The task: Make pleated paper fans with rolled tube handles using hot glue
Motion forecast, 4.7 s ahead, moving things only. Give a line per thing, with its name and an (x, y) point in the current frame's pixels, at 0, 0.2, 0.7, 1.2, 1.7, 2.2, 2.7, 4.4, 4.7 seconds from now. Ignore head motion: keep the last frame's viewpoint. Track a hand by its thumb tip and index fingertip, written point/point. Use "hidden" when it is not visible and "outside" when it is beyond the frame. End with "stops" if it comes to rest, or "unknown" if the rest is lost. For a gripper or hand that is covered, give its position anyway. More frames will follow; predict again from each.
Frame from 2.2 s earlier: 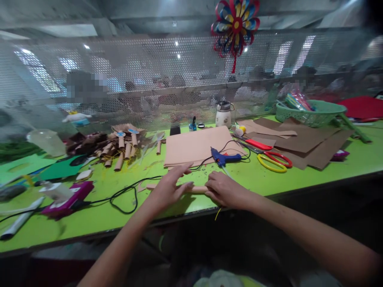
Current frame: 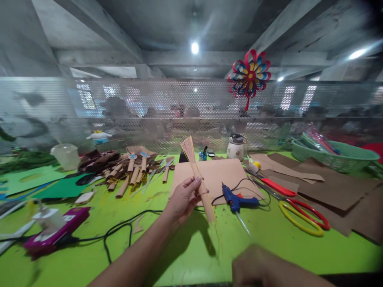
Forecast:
pleated brown paper fan with tube handle and yellow string: (198, 178) (198, 179) (199, 179) (197, 179) (190, 178) (186, 182) (183, 183) (182, 178) (187, 182)
left hand: (203, 179)/(204, 179) (204, 181)/(204, 182) (204, 181)/(203, 184) (202, 180)/(201, 183) (199, 179)/(195, 180) (192, 175)/(188, 181) (190, 172)/(186, 182) (191, 173)/(189, 180) (196, 176)/(192, 184)
right hand: outside (222, 216)/(227, 228) (206, 213)/(212, 226) (212, 214)/(217, 226) (221, 219)/(213, 215) (197, 211)/(196, 207) (191, 204)/(186, 207) (202, 206)/(197, 202) (203, 210)/(201, 218)

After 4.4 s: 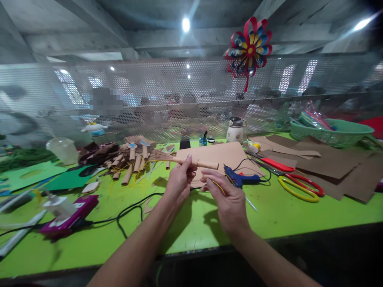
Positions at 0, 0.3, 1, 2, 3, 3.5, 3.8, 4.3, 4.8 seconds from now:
pleated brown paper fan with tube handle and yellow string: (184, 160) (190, 164) (197, 162) (205, 164) (209, 165) (191, 156) (191, 155) (195, 161) (188, 158)
left hand: (194, 155)/(191, 162) (198, 158)/(195, 166) (207, 162)/(203, 165) (216, 171)/(212, 174) (213, 167)/(216, 172) (195, 155)/(199, 157) (194, 155)/(198, 158) (197, 158)/(201, 163) (190, 156)/(194, 161)
right hand: (207, 182)/(202, 179) (208, 185)/(207, 193) (208, 203)/(213, 218) unknown

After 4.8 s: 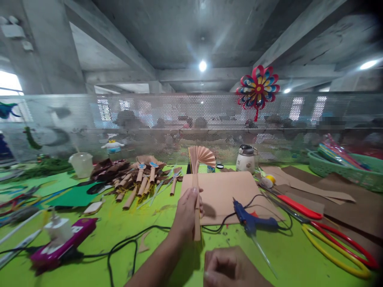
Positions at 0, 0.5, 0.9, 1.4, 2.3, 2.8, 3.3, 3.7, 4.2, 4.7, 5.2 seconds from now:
pleated brown paper fan with tube handle and yellow string: (196, 189) (199, 190) (200, 192) (198, 195) (209, 183) (200, 178) (214, 179) (223, 180) (228, 181) (219, 175) (216, 176)
left hand: (198, 188)/(202, 192) (201, 189)/(204, 194) (201, 190)/(205, 194) (200, 191)/(205, 194) (210, 194)/(215, 203) (206, 192)/(207, 199) (217, 198)/(220, 208) (224, 204)/(223, 213) (225, 205)/(225, 214) (217, 199)/(219, 209) (215, 198)/(218, 208)
right hand: (206, 275)/outside (212, 251)/(216, 266) (206, 248)/(216, 261) (202, 248)/(211, 262) (211, 235)/(213, 247) (217, 240)/(222, 254) (240, 190)/(238, 192) (242, 156)/(248, 169) (248, 150)/(250, 161) (252, 159)/(252, 166) (246, 181)/(245, 184)

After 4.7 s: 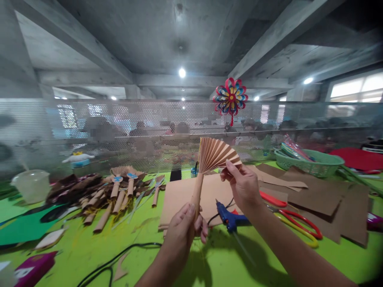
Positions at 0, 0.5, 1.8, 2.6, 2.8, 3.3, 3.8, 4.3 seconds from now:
pleated brown paper fan with tube handle and yellow string: (199, 180) (197, 182) (192, 183) (199, 185) (204, 184) (194, 198) (190, 203) (202, 194)
left hand: (198, 205)/(201, 214) (197, 204)/(200, 213) (197, 206)/(200, 219) (205, 211)/(209, 219) (211, 214)/(213, 222) (161, 187)/(170, 181) (150, 174)/(153, 177) (163, 184)/(161, 187)
right hand: (227, 163)/(227, 169) (223, 184)/(223, 186) (204, 202)/(206, 205) (197, 205)/(196, 216) (202, 201)/(201, 210) (202, 216)/(204, 229) (201, 222)/(206, 236) (206, 211)/(203, 220)

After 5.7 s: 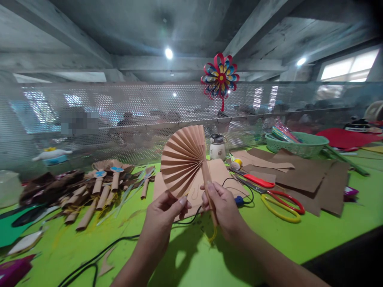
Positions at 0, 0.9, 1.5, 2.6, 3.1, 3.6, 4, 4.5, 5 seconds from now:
pleated brown paper fan with tube handle and yellow string: (205, 171) (195, 179) (189, 187) (168, 174) (162, 177) (158, 177) (158, 175) (158, 174) (155, 179)
left hand: (189, 200)/(186, 204) (146, 177)/(150, 178) (196, 199)/(201, 203) (179, 191)/(183, 195) (169, 189)/(175, 192) (167, 189)/(172, 192) (168, 186)/(170, 193) (166, 186)/(168, 191) (167, 187)/(167, 190)
right hand: (207, 182)/(202, 191) (196, 193)/(193, 203) (189, 203)/(187, 209) (176, 226)/(177, 229) (177, 221)/(179, 234) (173, 231)/(178, 246) (170, 244)/(176, 262) (172, 251)/(181, 270) (184, 226)/(178, 230)

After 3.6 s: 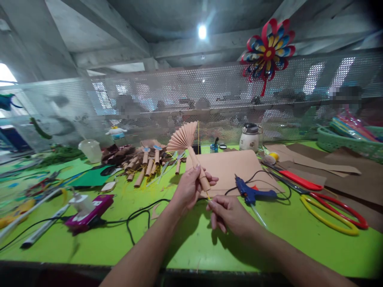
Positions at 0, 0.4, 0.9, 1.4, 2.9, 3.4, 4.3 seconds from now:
pleated brown paper fan with tube handle and yellow string: (193, 156) (193, 154) (194, 153) (190, 157) (183, 158) (194, 151) (224, 163)
left hand: (200, 167)/(205, 171) (202, 164)/(203, 171) (200, 164)/(202, 169) (201, 166)/(200, 168) (194, 165)/(195, 168) (203, 166)/(202, 170) (225, 182)/(223, 188)
right hand: (206, 201)/(208, 214) (203, 211)/(206, 226) (204, 216)/(210, 232) (215, 200)/(210, 202) (208, 208)/(218, 220) (213, 197)/(225, 212) (259, 137)/(259, 146)

